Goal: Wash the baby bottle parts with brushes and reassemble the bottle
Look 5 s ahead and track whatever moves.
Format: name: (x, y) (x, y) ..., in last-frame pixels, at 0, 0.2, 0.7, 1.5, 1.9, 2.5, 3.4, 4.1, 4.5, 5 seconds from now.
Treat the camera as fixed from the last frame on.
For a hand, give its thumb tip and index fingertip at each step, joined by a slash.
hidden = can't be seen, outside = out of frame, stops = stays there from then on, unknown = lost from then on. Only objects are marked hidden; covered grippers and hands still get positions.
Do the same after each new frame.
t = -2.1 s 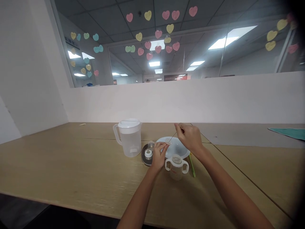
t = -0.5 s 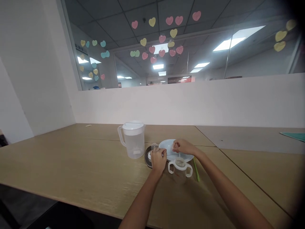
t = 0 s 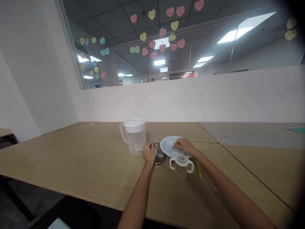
clear nipple with weighted straw: (173, 147) (180, 129) (173, 136) (174, 135) (174, 136) (175, 137) (174, 145) (173, 144) (180, 132) (183, 142)
white bottle collar ring: hidden hidden hidden (160, 147) (160, 147) (161, 147) (174, 144) (176, 140) (184, 135) (183, 147)
left hand: (153, 142)/(154, 146) (154, 145)/(155, 144) (154, 147)/(155, 146) (158, 144)/(158, 140) (158, 144)/(158, 140) (159, 144)/(159, 140) (170, 150)/(172, 146) (170, 150)/(177, 147) (174, 151)/(169, 138) (187, 163)/(183, 154)
right hand: (176, 145)/(176, 146) (178, 128)/(178, 130) (173, 138)/(173, 140) (174, 139)/(175, 139) (175, 139)/(175, 139) (176, 141)/(175, 140) (174, 154)/(167, 139) (176, 146)/(171, 139) (180, 138)/(182, 135) (182, 150)/(180, 143)

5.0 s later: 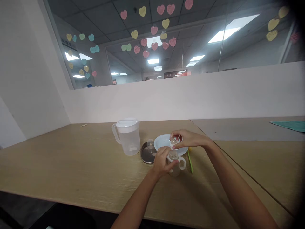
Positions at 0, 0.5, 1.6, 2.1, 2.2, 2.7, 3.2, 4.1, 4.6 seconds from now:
clear nipple with weighted straw: (175, 141) (174, 150) (173, 152) (173, 152) hidden hidden hidden hidden hidden
white bottle collar ring: (175, 145) (174, 154) (173, 156) (174, 155) (174, 156) (172, 153) (174, 156) stops
left hand: (179, 161)/(176, 152) (181, 164)/(172, 145) (182, 164)/(173, 150) (182, 165)/(172, 144) (182, 165)/(171, 144) (183, 166)/(171, 145) (182, 168)/(172, 146) (152, 157)/(153, 142) (149, 145)/(148, 140)
right hand: (174, 148)/(173, 142) (178, 155)/(170, 151) (167, 145)/(177, 148) (170, 148)/(168, 142) (170, 155)/(167, 143) (167, 154)/(171, 150) (167, 155)/(171, 149) (168, 158)/(169, 146) (165, 155)/(169, 144)

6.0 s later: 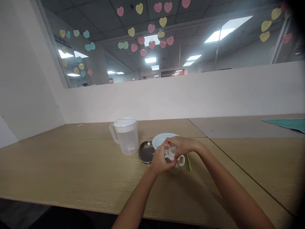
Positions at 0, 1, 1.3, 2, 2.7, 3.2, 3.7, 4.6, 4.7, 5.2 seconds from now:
clear nipple with weighted straw: hidden hidden hidden (175, 148) (175, 148) (175, 146) (175, 145) (176, 143) (175, 139) (180, 124)
white bottle collar ring: (171, 155) (172, 156) (173, 155) (175, 154) (175, 154) (175, 153) (174, 156) (176, 148) (175, 144) (180, 128)
clear dome bottle cap: (172, 150) (172, 151) (172, 149) (175, 147) (177, 134) hidden hidden hidden hidden hidden
left hand: (176, 160)/(170, 143) (181, 165)/(172, 147) (181, 165)/(173, 148) (182, 165)/(174, 151) (183, 167)/(176, 151) (183, 167)/(176, 150) (182, 166)/(172, 149) (182, 167)/(173, 145) (183, 168)/(173, 144) (162, 145)/(161, 139)
right hand: (177, 158)/(170, 148) (178, 159)/(170, 148) (177, 160)/(170, 148) (174, 153)/(169, 147) (177, 135)/(174, 131) (174, 148)/(173, 146) (171, 157)/(173, 152) (178, 142)/(174, 144) (179, 137)/(175, 139) (182, 122)/(180, 122)

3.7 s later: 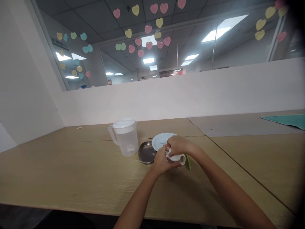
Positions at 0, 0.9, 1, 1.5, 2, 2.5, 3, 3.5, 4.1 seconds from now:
clear nipple with weighted straw: (174, 145) (175, 142) (174, 138) (179, 123) (171, 135) (179, 133) (179, 132) (165, 137) (162, 141)
white bottle collar ring: (173, 155) (175, 148) (174, 144) (178, 128) (169, 139) (177, 136) (177, 135) (164, 141) (161, 146)
left hand: (181, 165)/(172, 149) (182, 166)/(173, 144) (182, 167)/(172, 144) (161, 145)/(161, 139) (165, 149)/(170, 148) (165, 149)/(168, 148) (164, 149)/(165, 151) (165, 148)/(160, 139) (166, 148)/(162, 140)
right hand: (170, 156)/(172, 151) (177, 141)/(174, 144) (178, 137)/(174, 139) (180, 122)/(178, 122) (170, 132)/(173, 137) (178, 130)/(180, 134) (179, 128)/(180, 132) (165, 136)/(167, 137) (163, 141)/(161, 142)

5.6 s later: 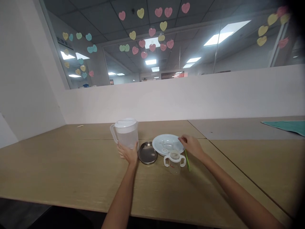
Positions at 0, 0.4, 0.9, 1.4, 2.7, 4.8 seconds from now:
translucent pitcher with white lid: (127, 136) (128, 135) (143, 131) hidden (155, 139) (127, 137)
left hand: (136, 141)/(118, 141) (137, 139)/(119, 138) (145, 141)/(131, 133) unknown
right hand: (179, 139)/(182, 143) (177, 153)/(179, 161) (178, 154)/(180, 161) (177, 154)/(178, 161) (177, 153)/(180, 162) (185, 150)/(185, 154)

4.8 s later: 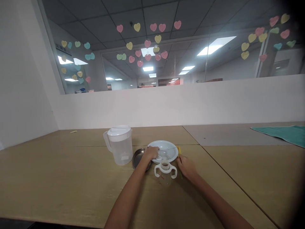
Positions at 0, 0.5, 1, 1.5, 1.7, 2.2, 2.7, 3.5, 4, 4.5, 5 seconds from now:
yellow sponge brush with green handle: (180, 153) (180, 156) (187, 137) (168, 141) (167, 143) (164, 152) (172, 147) (170, 150) (170, 148) (169, 144) (167, 146)
clear nipple with weighted straw: hidden hidden (154, 147) (152, 142) (149, 141) (141, 141) (140, 146) (138, 154) stops
clear dome bottle cap: hidden hidden hidden hidden hidden hidden hidden (159, 153) (155, 147) (152, 147) (152, 149)
left hand: (159, 152)/(157, 151) (157, 150)/(158, 150) (155, 148)/(156, 146) (154, 145)/(155, 144) (151, 144)/(151, 143) (142, 143)/(142, 142) (143, 149)/(144, 147) (160, 155)/(162, 157) (156, 148)/(155, 146) (156, 148)/(151, 143) (154, 150)/(153, 141)
right hand: (178, 157)/(178, 161) (180, 164)/(180, 165) (192, 154)/(190, 144) (179, 151)/(174, 144) (179, 151)/(174, 147) (177, 155)/(172, 152) (183, 151)/(179, 150) (182, 153)/(179, 154) (182, 152)/(178, 151) (182, 151)/(177, 148) (180, 152)/(175, 149)

